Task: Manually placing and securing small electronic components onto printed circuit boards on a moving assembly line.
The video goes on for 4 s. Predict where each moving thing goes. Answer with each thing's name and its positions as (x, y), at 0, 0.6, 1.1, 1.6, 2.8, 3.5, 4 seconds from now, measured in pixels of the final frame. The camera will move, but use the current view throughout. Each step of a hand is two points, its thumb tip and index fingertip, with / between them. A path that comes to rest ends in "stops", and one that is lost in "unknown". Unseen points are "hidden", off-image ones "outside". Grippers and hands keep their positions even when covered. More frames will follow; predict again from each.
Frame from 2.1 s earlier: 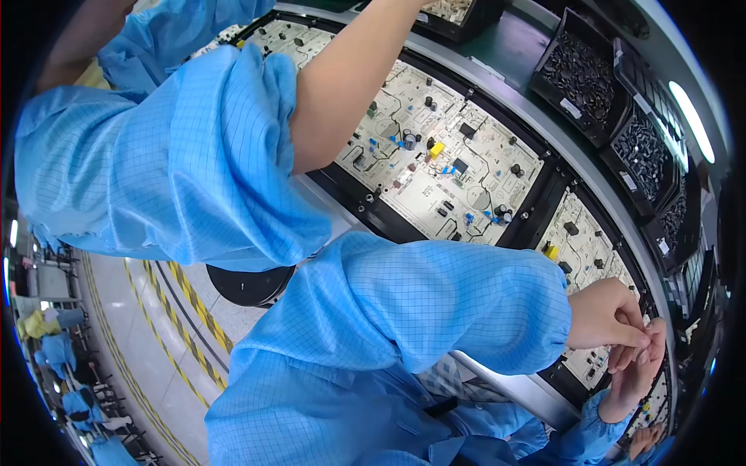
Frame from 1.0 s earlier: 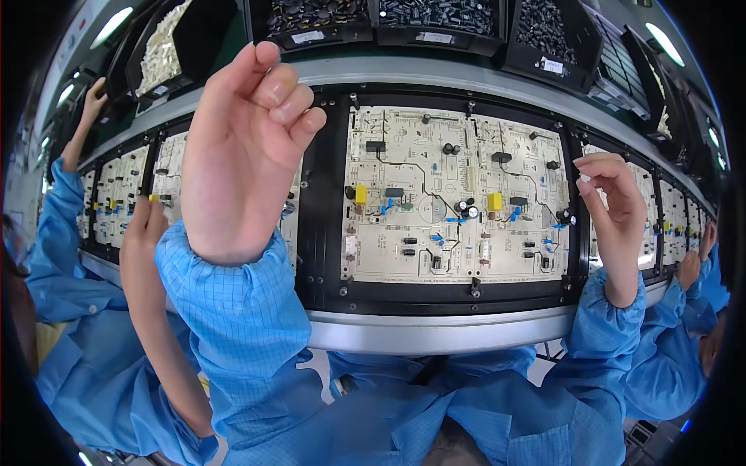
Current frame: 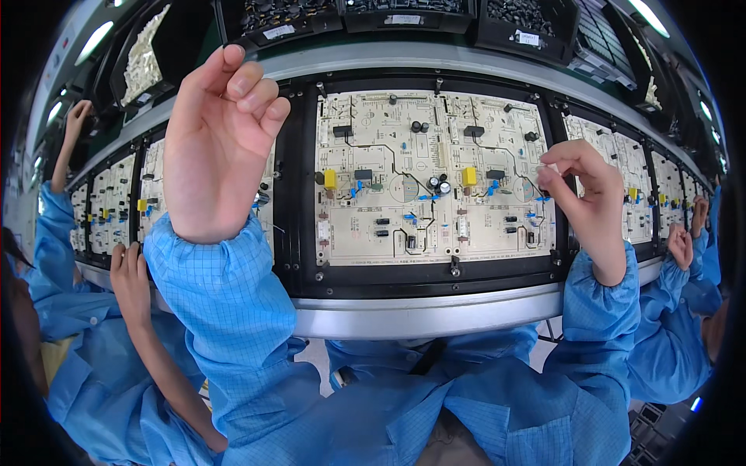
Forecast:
white plastic pin connector: (548, 169) (530, 188) (535, 163) (580, 219) (550, 255) (591, 203) (562, 142)
left hand: (204, 62)/(233, 53) (220, 60)/(247, 54) (267, 56)/(316, 60) (305, 53)/(338, 62) (300, 61)/(327, 69) (312, 69)/(339, 77) (334, 77)/(359, 101)
right hand: (546, 176)/(545, 163) (532, 195)/(533, 181) (538, 174)/(537, 159) (581, 240)/(561, 224) (548, 257)/(558, 252) (584, 217)/(597, 206) (560, 149)/(565, 141)

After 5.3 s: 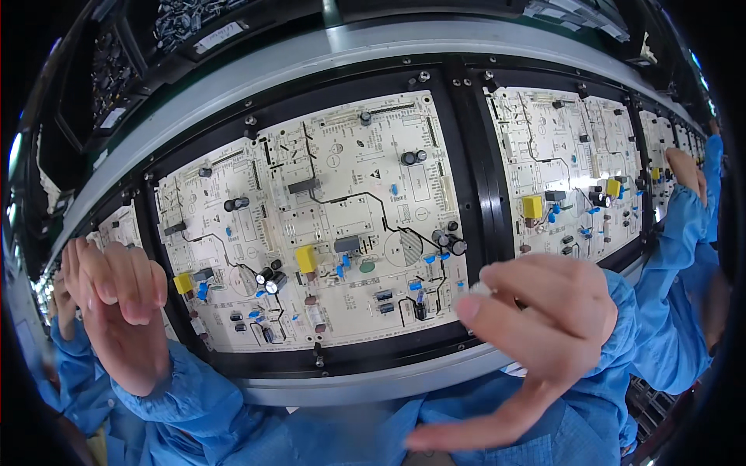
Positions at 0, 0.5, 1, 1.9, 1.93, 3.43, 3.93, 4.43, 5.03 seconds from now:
white plastic pin connector: (479, 291) (475, 347) (502, 355) (536, 264) (536, 262) (482, 224) hidden hidden (501, 272)
left hand: (96, 293)/(110, 295) (92, 288)/(105, 300) (423, 465)/(403, 459) (460, 414)/(446, 415) (461, 417)/(447, 416) (511, 382)/(499, 386) (521, 362)/(499, 359) (490, 353)/(484, 358) (475, 353)/(477, 355)
right hand: (408, 402)/(448, 326) outside/(476, 380) (502, 392)/(507, 400) (496, 410)/(542, 293) (494, 414)/(538, 296) (505, 229)/(492, 218) (506, 214)/(497, 201) (471, 249)/(465, 247) (506, 278)/(499, 265)

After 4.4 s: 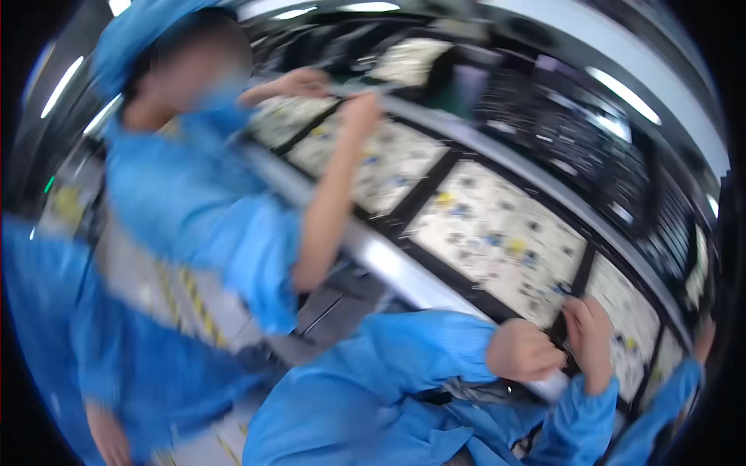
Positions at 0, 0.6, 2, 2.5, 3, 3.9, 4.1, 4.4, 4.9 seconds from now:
white plastic pin connector: hidden (585, 313) (555, 356) (549, 371) (513, 322) (525, 329) (524, 326) (532, 330) (533, 336)
black cylindrical capacitor: hidden hidden hidden hidden (604, 296) (585, 310) (579, 307) (583, 310) (583, 315)
left hand: (549, 368)/(551, 361) (548, 356)/(553, 352) (550, 360)/(559, 349) (535, 370)/(545, 364) (501, 323)/(509, 318) (512, 330)/(522, 324) (518, 331)/(527, 323) (519, 334)/(528, 325) (521, 342)/(530, 333)
right hand: (569, 314)/(570, 307) (583, 322)/(588, 306) (556, 365)/(565, 359) (561, 371)/(569, 362) (604, 304)/(606, 301) (587, 315)/(589, 313) stops

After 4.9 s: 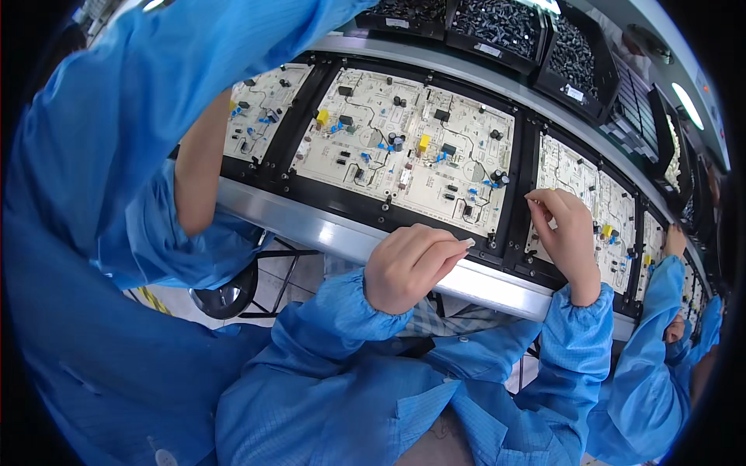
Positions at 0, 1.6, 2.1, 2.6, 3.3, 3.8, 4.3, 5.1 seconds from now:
white plastic pin connector: (469, 242) hidden hidden hidden hidden outside outside (522, 71)
black cylindrical capacitor: (529, 199) hidden hidden hidden (590, 156) (594, 171) (586, 201) (568, 249)
left hand: (456, 253)/(462, 241) (479, 223)/(465, 220) (480, 226)/(468, 218) (483, 246)/(470, 238) (484, 114)/(491, 91) outside (607, 70)/(597, 72) (521, 71)/(525, 71)

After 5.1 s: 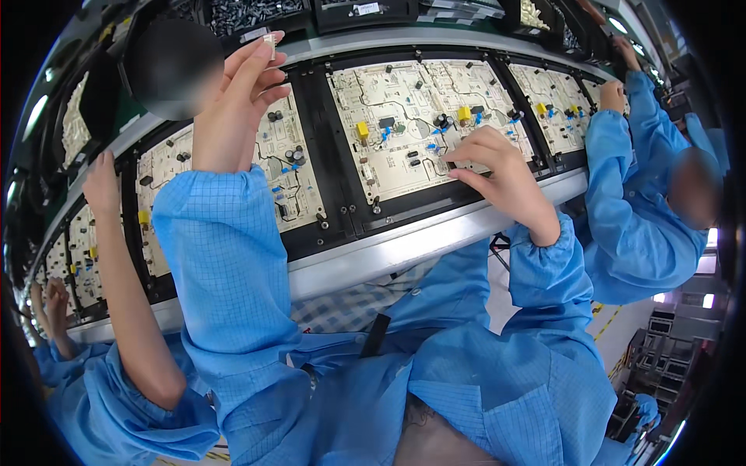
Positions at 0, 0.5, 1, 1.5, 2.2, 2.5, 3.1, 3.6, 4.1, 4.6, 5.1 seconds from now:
white plastic pin connector: (268, 42) (214, 21) (176, 10) (149, 5) hidden hidden hidden hidden hidden hidden hidden
black cylindrical capacitor: hidden hidden hidden hidden hidden hidden hidden hidden (512, 130) (516, 148) (514, 148)
small round black component: hidden hidden hidden hidden hidden hidden hidden hidden hidden outside (328, 26)
left hand: (261, 45)/(278, 37) (138, 57)/(155, 34) unknown
right hand: (457, 175)/(453, 159) (454, 173)/(447, 159) (458, 168)/(456, 156) (454, 168)/(450, 159) (411, 120)/(397, 99) (262, 14)/(261, 14) (284, 1)/(288, 0) outside (510, 139)/(509, 125) (518, 153)/(518, 141) (517, 157)/(513, 143)

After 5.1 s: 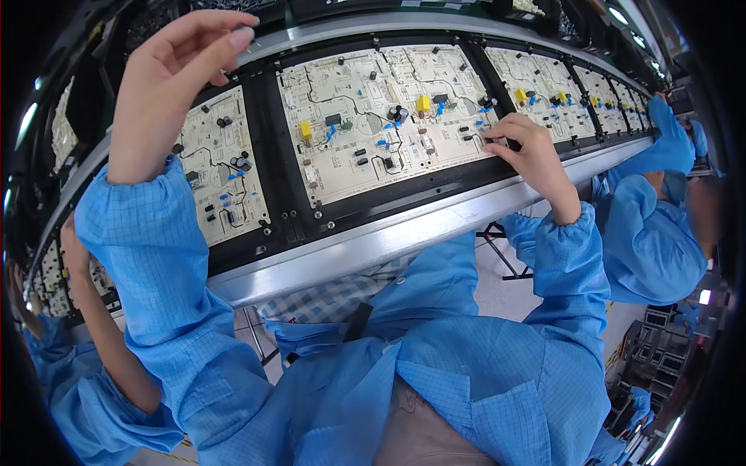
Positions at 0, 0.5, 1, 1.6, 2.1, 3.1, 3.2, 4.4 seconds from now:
small round black component: (249, 30) (273, 91) (288, 112) (288, 131) (293, 132) hidden hidden (295, 132)
left hand: (237, 40)/(249, 29) (271, 98)/(271, 91) (288, 110)/(288, 105) (284, 129)/(290, 120) (290, 143)/(294, 134) (291, 134)/(290, 123) (287, 135)/(287, 125) outside
right hand: (493, 150)/(490, 135) (495, 147)/(496, 139) (495, 146)/(496, 136) (467, 70)/(466, 55) outside outside outside (375, 63)/(371, 53)

